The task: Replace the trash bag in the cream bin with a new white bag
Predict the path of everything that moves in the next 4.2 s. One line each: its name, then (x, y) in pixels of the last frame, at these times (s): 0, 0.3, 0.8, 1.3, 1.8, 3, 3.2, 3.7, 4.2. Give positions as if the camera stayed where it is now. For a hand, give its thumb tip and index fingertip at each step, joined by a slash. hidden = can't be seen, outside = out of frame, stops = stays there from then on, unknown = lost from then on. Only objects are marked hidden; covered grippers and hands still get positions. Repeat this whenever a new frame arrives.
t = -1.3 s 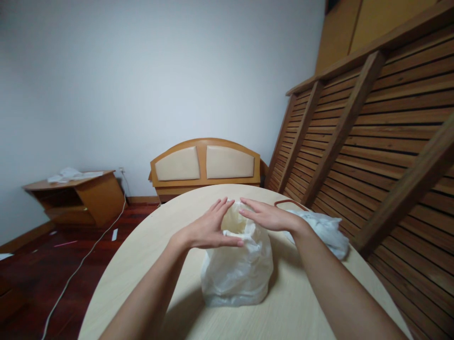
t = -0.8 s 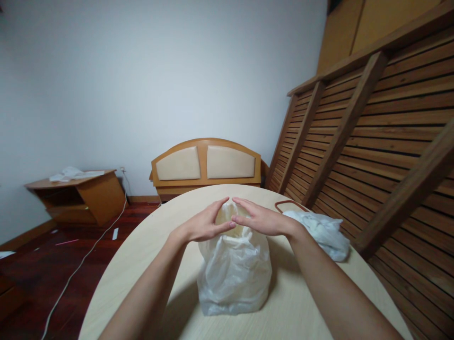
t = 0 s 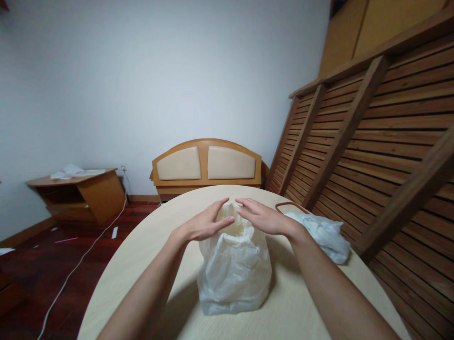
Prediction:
small cream bin: (235, 251) (235, 250) (239, 252) (238, 245) (239, 244) (239, 242) (239, 242) stops
new white plastic bag: (235, 266) (236, 265) (239, 265) (242, 256) (242, 255) (241, 251) (241, 252) (242, 252) (240, 248)
left hand: (235, 219)/(230, 199) (229, 208)/(230, 199) (228, 226)/(230, 225) (227, 232)/(228, 227) (230, 228)/(229, 227) (232, 230)/(234, 230) (231, 230)/(234, 229) (230, 220)/(231, 220) (231, 223)/(232, 222)
right hand: (236, 210)/(232, 201) (235, 228)/(233, 206) (228, 235)/(230, 236) (242, 231)/(243, 234) (240, 233)/(240, 229) (261, 228)/(254, 231) (262, 226)/(255, 229) (256, 224)/(249, 215) (258, 226)/(248, 210)

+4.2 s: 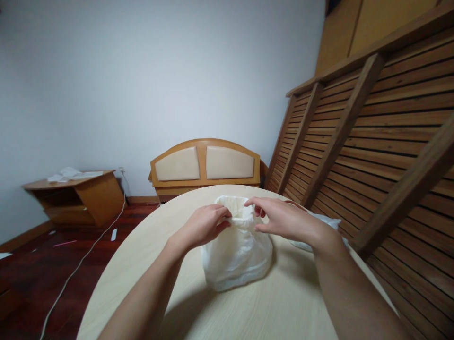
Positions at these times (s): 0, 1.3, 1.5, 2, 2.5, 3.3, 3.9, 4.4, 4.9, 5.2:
small cream bin: (236, 238) (237, 243) (238, 245) (235, 251) (232, 248) (227, 243) (227, 248) (230, 249) (229, 250) (230, 246)
new white plastic bag: (237, 247) (240, 259) (240, 259) (237, 270) (233, 267) (228, 261) (228, 263) (231, 265) (229, 270) (232, 263)
brown bin rim ring: (292, 205) (292, 205) (292, 205) (292, 205) (292, 205) (287, 208) (262, 213) (259, 200) (232, 224) (230, 221)
left hand: (228, 223)/(229, 221) (233, 238)/(215, 199) (230, 242)/(214, 211) (224, 248)/(205, 216) (216, 245)/(220, 225) (213, 245)/(220, 225) (213, 247)/(219, 227) (214, 247)/(221, 228) (219, 254)/(221, 232) (217, 249)/(219, 243)
right hand: (255, 226)/(244, 209) (246, 246)/(244, 193) (246, 248)/(250, 195) unknown

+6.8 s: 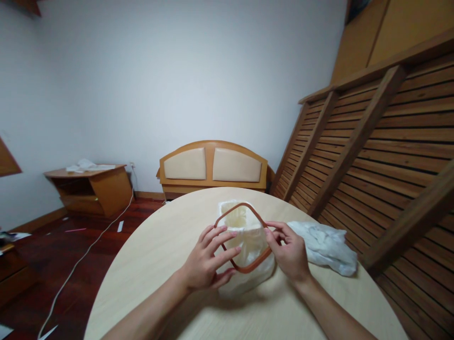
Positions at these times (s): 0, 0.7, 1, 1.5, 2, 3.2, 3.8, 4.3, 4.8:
small cream bin: (240, 241) (237, 246) (232, 251) (232, 252) (237, 255) stops
new white plastic bag: (244, 254) (241, 261) (234, 268) (234, 271) (240, 279) (239, 277) (239, 278) (241, 274) (242, 277)
brown bin rim ring: (243, 237) (232, 212) (233, 214) (233, 220) (237, 225) stops
left hand: (232, 269)/(240, 251) (217, 238)/(225, 235) (217, 238)/(224, 234) (216, 237)/(224, 232) (219, 243)/(228, 238) (221, 246)/(230, 242) (219, 246)/(233, 239) (225, 246)/(235, 240) (228, 248)/(236, 241)
right hand: (266, 229)/(264, 225) (258, 234)/(251, 226) (251, 240)/(247, 235) (252, 246)/(248, 240) (256, 253)/(258, 244) (259, 243)/(252, 238) (258, 246)/(251, 239) (252, 250)/(245, 242) (251, 254)/(246, 246)

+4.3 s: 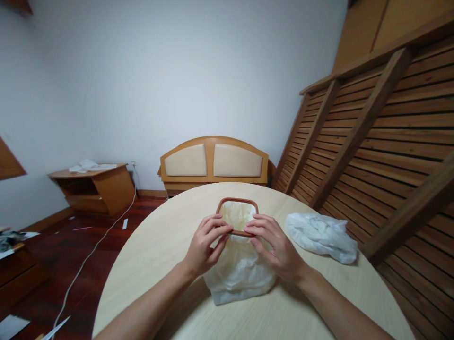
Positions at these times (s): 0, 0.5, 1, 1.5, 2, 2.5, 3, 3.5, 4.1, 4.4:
small cream bin: (238, 242) (239, 244) (238, 245) (240, 250) (240, 251) (246, 261) stops
new white plastic bag: (239, 260) (240, 262) (241, 264) (243, 271) (243, 273) (250, 286) (251, 288) stops
brown bin rim ring: (237, 216) (238, 218) (238, 219) (240, 223) (240, 224) (246, 234) stops
left hand: (225, 236)/(234, 229) (228, 238)/(235, 231) (227, 246)/(233, 231) (225, 247)/(231, 236) (229, 250)/(232, 240) (229, 265)/(235, 235) (229, 264)/(235, 239) (224, 270)/(228, 219) (222, 272)/(232, 226) (224, 268)/(233, 227)
right hand: (251, 239)/(244, 231) (250, 243)/(245, 235) (253, 244)/(246, 235) (256, 249)/(249, 241) (259, 252)/(250, 243) (265, 264)/(254, 235) (267, 265)/(256, 237) (278, 272)/(256, 217) (267, 273)/(254, 221) (267, 273)/(254, 222)

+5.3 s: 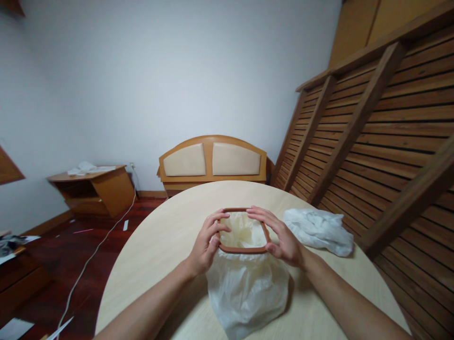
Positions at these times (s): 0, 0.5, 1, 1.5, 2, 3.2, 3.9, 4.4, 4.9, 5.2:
small cream bin: (243, 257) (243, 257) (240, 252) (240, 237) (240, 230) (236, 222) stops
new white plastic bag: (247, 281) (246, 281) (243, 276) (241, 252) (240, 241) (238, 233) (238, 231) (239, 230) (242, 231) (240, 228)
brown bin rim ring: (243, 230) (243, 230) (240, 227) (240, 211) (241, 205) (236, 202) (236, 202) (236, 202) (236, 202) (231, 201)
left hand: (219, 238)/(231, 235) (219, 237)/(229, 236) (215, 234)/(227, 228) (233, 243)/(232, 218) (224, 232)/(221, 208) (220, 227)/(208, 204) (224, 249)/(210, 213) (220, 250)/(207, 214) (223, 228)/(228, 208) (216, 220)/(223, 208)
right hand: (265, 250)/(247, 217) (267, 251)/(247, 215) (259, 251)/(249, 229) (245, 236)/(241, 214) (248, 235)/(237, 215) (255, 228)/(261, 201) (257, 250)/(250, 231) (273, 249)/(263, 234) (275, 246)/(264, 239) (270, 235)/(263, 231)

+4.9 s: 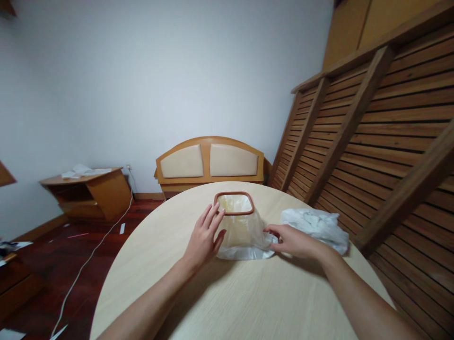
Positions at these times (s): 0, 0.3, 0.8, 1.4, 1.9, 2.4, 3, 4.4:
small cream bin: (234, 223) (232, 221) (218, 219) (215, 218) (220, 222) (231, 234) (228, 237) (223, 232)
new white plastic bag: (240, 232) (237, 229) (226, 224) (227, 223) (229, 229) (238, 246) (236, 251) (235, 250)
brown bin rim ring: (234, 203) (229, 202) (208, 198) (203, 198) (210, 200) (230, 213) (224, 212) (216, 209)
left hand: (221, 230)/(225, 209) (214, 221)/(220, 209) (197, 211)/(200, 209) (193, 211)/(196, 209) (197, 213)/(201, 210) (207, 222)/(215, 218) (223, 231)/(228, 226) (212, 224)/(216, 222)
right hand: (273, 246)/(262, 239) (268, 236)/(260, 232) (260, 239)/(255, 210) (269, 224)/(262, 224) (256, 233)/(255, 219) (245, 245)/(257, 202) (236, 251)/(247, 208) (257, 251)/(261, 243)

